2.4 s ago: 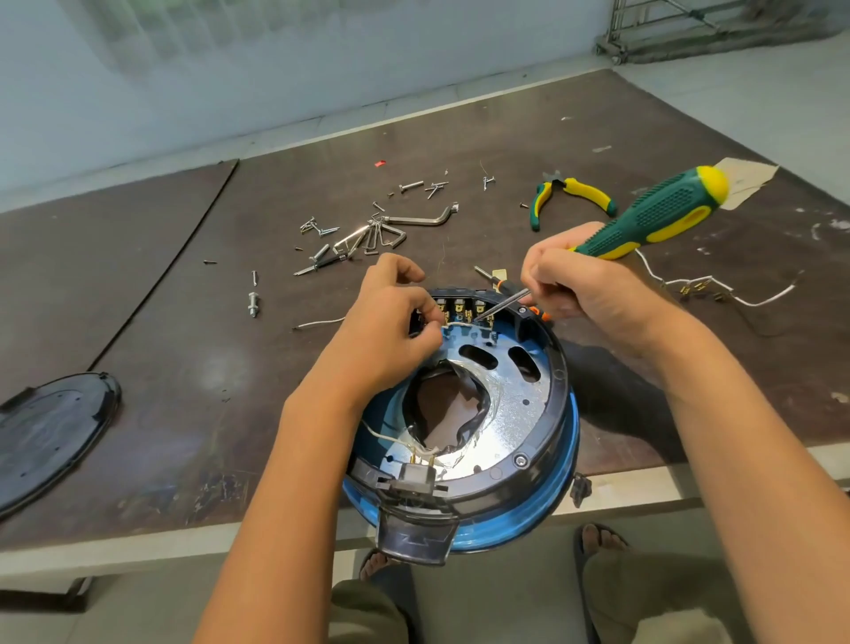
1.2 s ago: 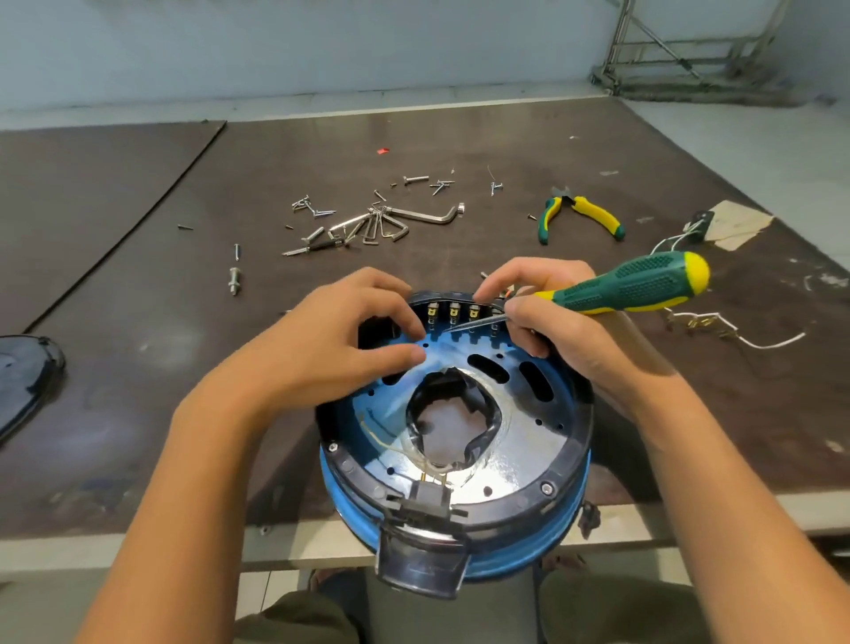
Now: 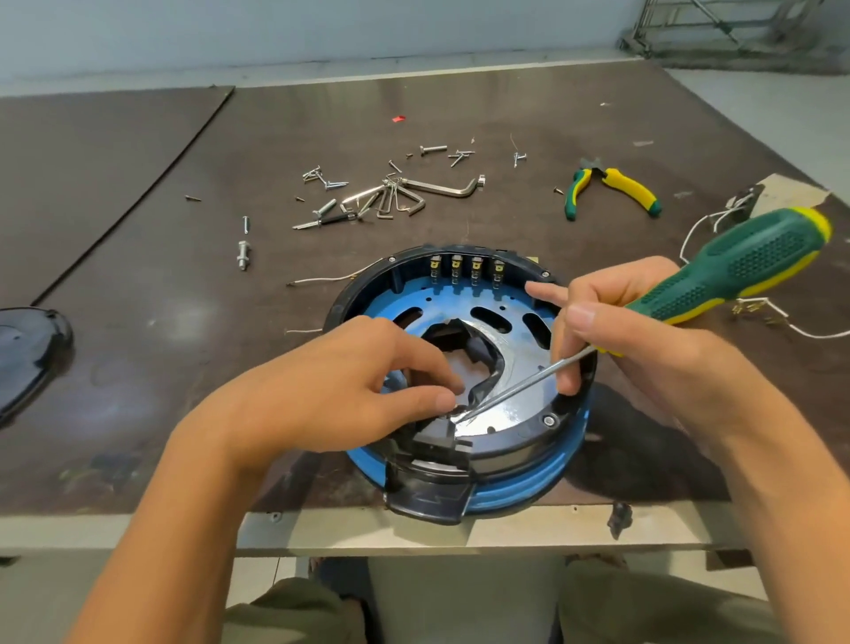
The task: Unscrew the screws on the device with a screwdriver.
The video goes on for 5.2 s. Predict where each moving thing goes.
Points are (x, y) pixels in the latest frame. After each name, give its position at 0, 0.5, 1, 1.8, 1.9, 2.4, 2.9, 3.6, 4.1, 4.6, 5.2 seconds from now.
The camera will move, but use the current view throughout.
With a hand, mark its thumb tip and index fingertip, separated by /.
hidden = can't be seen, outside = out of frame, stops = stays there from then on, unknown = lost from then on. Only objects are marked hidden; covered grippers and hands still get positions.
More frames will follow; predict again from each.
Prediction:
green and yellow screwdriver: (677, 299) (652, 293) (641, 284) (652, 325) (654, 331) (662, 361) (616, 296) (603, 265) (625, 355) (626, 345) (626, 312)
round blue and black device: (458, 378) (458, 368) (454, 380) (456, 378) (456, 379) (457, 378) (444, 377) (446, 375) (439, 377) (438, 376) (441, 368)
short white wire with brass connectors: hidden hidden hidden hidden hidden (445, 405) hidden hidden (429, 406) (420, 396) (343, 254)
left hand: (455, 390)/(469, 395) (465, 389)/(477, 410) (467, 395)/(471, 415) (471, 380)/(440, 410) (471, 379)/(442, 410) (455, 367)/(465, 388) (438, 382)/(439, 413) (442, 380)/(430, 408) (443, 381)/(441, 404) (438, 369)/(434, 400) (365, 278)/(382, 251)
right hand: (561, 312)/(567, 355) (563, 280)/(549, 329) (547, 280)/(549, 330) unknown

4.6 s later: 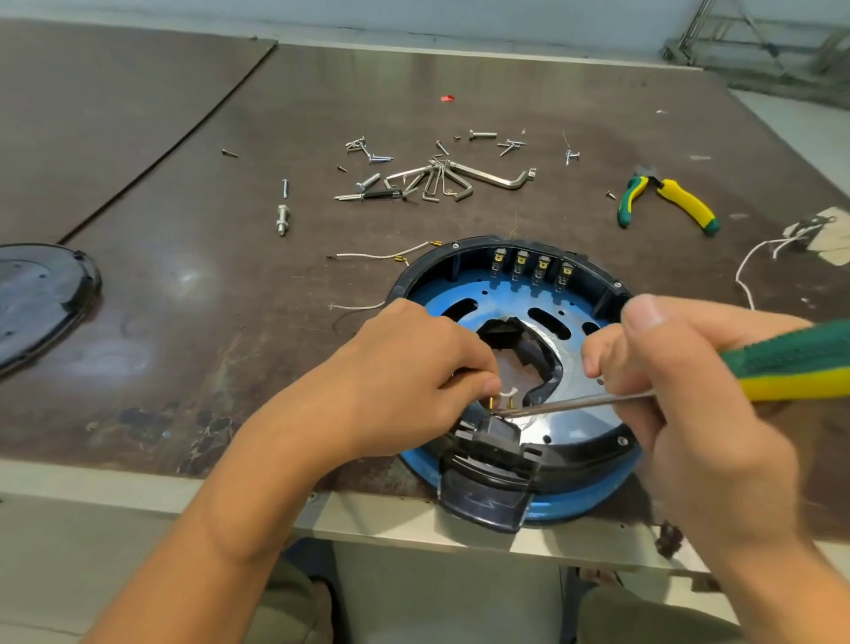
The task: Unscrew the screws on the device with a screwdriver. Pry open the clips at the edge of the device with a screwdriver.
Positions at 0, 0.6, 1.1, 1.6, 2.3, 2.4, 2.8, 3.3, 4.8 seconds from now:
green and yellow screwdriver: (750, 372) (746, 336) (761, 313) (709, 324) (712, 346) (707, 333) (682, 326) (676, 341) (697, 353)
round blue and black device: (515, 376) (519, 368) (520, 364) (519, 362) (494, 344) (491, 344) (467, 360) (453, 348) (470, 357)
short white wire with brass connectors: (502, 396) (457, 234) (375, 268) (375, 268) hidden hidden hidden hidden hidden
left hand: (501, 366)/(492, 398) (436, 261)/(457, 235) (365, 262)/(356, 213) (621, 386)/(573, 367) (448, 333)/(442, 268) (448, 340)/(418, 249) (409, 332)/(401, 225) (577, 316)/(552, 279) (549, 427)/(582, 364)
right hand: (602, 279)/(592, 388) (658, 247)/(618, 330) (651, 242)/(637, 306) (630, 265)/(621, 279) (628, 275)/(615, 305) (634, 272)/(630, 289) (610, 294)/(614, 293) (595, 321)/(616, 318) (607, 319)/(638, 313)

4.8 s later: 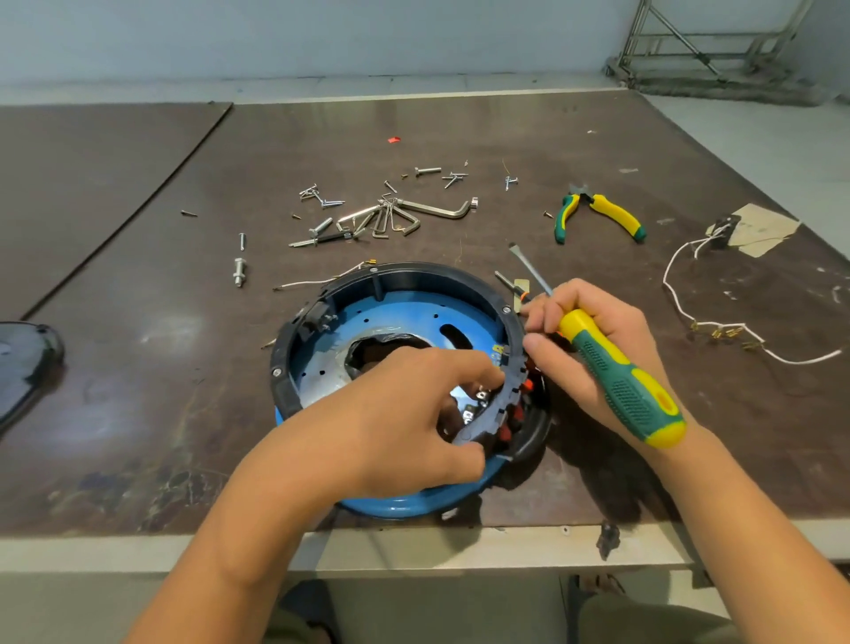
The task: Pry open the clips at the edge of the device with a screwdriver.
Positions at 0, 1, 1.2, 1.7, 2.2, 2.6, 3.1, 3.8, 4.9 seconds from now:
green and yellow screwdriver: (604, 359) (689, 311) (647, 331) (653, 336) (641, 363) (606, 322) (626, 328) (599, 317) (639, 329)
round blue and black device: (409, 385) (372, 359) stops
left hand: (481, 443)/(508, 381) (468, 395)/(466, 373) (467, 403)/(466, 372) (466, 400)/(468, 363) (467, 406)/(464, 351) (475, 390)/(474, 369) (457, 369)/(468, 366) (462, 370)/(469, 374) (467, 371)/(460, 372)
right hand: (527, 336)/(549, 329) (635, 254)/(563, 311) (566, 307)/(549, 350) (570, 323)/(569, 351) (559, 336)/(563, 356) (530, 317)/(539, 344) (547, 314)/(554, 345) (532, 316)/(545, 344) (547, 309)/(555, 354)

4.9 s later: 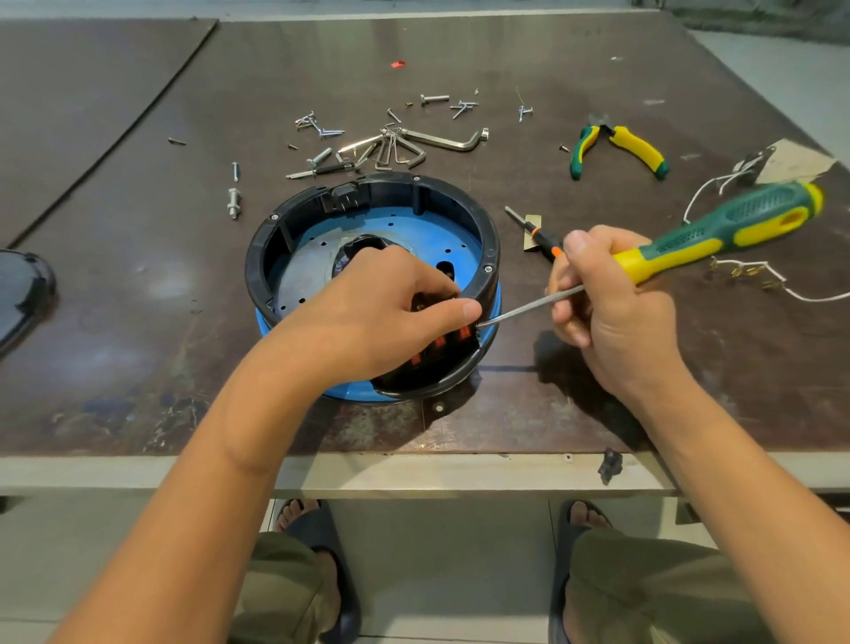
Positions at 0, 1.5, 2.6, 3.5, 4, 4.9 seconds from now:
green and yellow screwdriver: (664, 252) (604, 244) (565, 342) (628, 324) (721, 265) (649, 268)
round blue and black device: (373, 287) (375, 286) (384, 271) (384, 272) (380, 276) (394, 281)
black and red rocker switch: (464, 331) hidden hidden (556, 286) stops
left hand: (476, 299)/(468, 304) (500, 320)/(461, 328) (526, 287)/(462, 302) (492, 322)/(460, 272) (475, 315)/(453, 282) (468, 335)/(460, 301)
right hand: (564, 233)/(570, 281) (536, 239)/(557, 271) (484, 315)/(526, 302) (551, 308)/(589, 306) (694, 214)/(647, 257) (577, 257)/(563, 293)

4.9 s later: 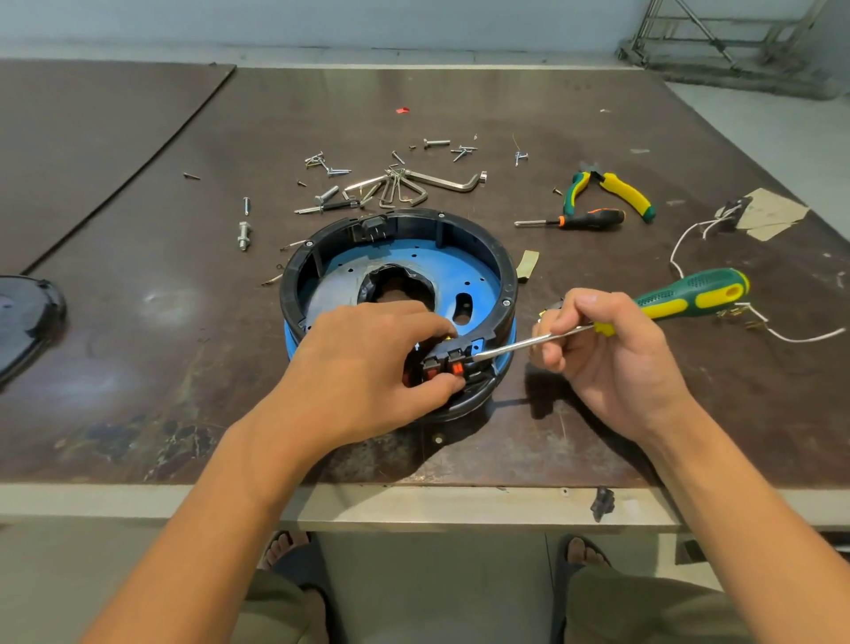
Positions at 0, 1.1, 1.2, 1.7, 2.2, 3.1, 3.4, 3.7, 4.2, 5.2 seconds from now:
green and yellow screwdriver: (637, 309) (599, 278) (603, 281) (601, 286) (622, 295) (599, 300) (596, 301) (618, 294) (669, 324) (625, 305)
round blue and black device: (398, 316) (401, 317) (401, 318) (403, 316) (405, 314) (403, 315) (405, 316) (406, 315) (403, 300) (400, 291)
black and red rocker switch: (457, 364) (457, 364) (457, 364) (457, 364) (457, 364) (457, 364) (457, 364) (457, 364) (477, 344) (559, 301)
left hand: (469, 369)/(461, 335) (476, 375)/(465, 338) (476, 373)/(463, 338) (477, 371)/(460, 339) (477, 373)/(463, 336) (475, 376)/(467, 347) (471, 380)/(466, 353) (468, 381)/(464, 353) (495, 356)/(466, 322) (470, 331)/(448, 302)
right hand: (571, 296)/(558, 331) (541, 281)/(548, 316) (541, 278)/(548, 316) (540, 285)/(546, 321) (556, 288)/(551, 329) (532, 299)/(532, 336) (531, 302)/(528, 340) (557, 287)/(557, 324) (627, 264)/(576, 291) (564, 290)/(590, 290)

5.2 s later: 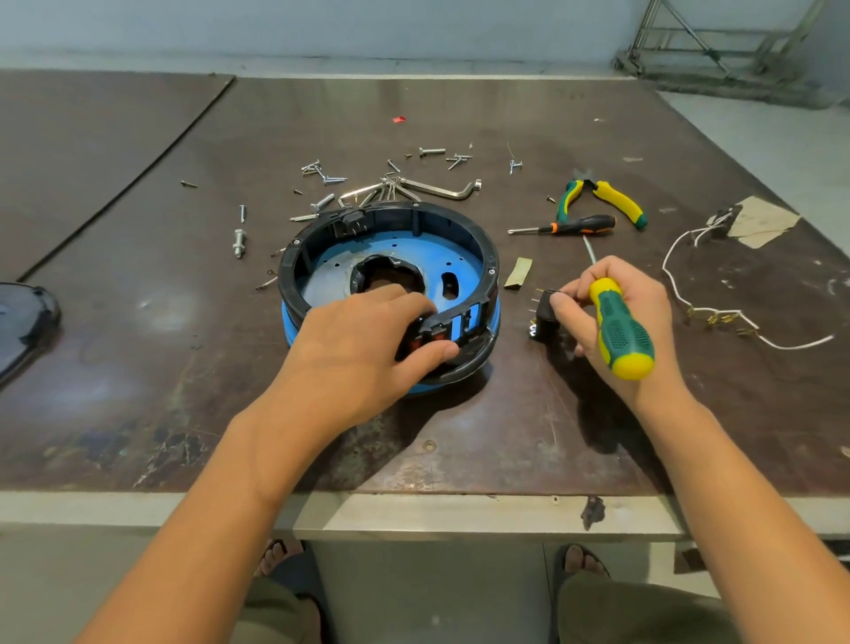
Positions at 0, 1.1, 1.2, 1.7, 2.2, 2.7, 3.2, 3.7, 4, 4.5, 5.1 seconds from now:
green and yellow screwdriver: (614, 312) (615, 306) (611, 303) (601, 289) (585, 284) (581, 299) (570, 295) (638, 308) (535, 371) (517, 374) (629, 295)
black and red rocker switch: (547, 308) (511, 297) stops
black and red rocker switch: (436, 335) (436, 335) (436, 335) (436, 335) (436, 335) (436, 335) (436, 335) (436, 335) (436, 351) (442, 347) (548, 309)
left hand: (459, 339)/(438, 309) (444, 355)/(442, 319) (444, 358)/(440, 320) (446, 357)/(440, 319) (447, 353)/(438, 326) (448, 355)/(439, 328) (449, 357)/(437, 336) (454, 364)/(434, 340) (455, 362)/(427, 340) (443, 370)/(414, 318) (427, 349)/(417, 317)
right hand: (554, 297)/(579, 297) (544, 295)/(534, 324) (546, 292)/(537, 326) (535, 280)/(534, 315) (521, 311)/(522, 317) (511, 329)/(508, 334) (508, 326)/(505, 334) (573, 252)/(535, 269) (442, 338)/(496, 354) (444, 344)/(484, 349) (570, 259)/(591, 287)

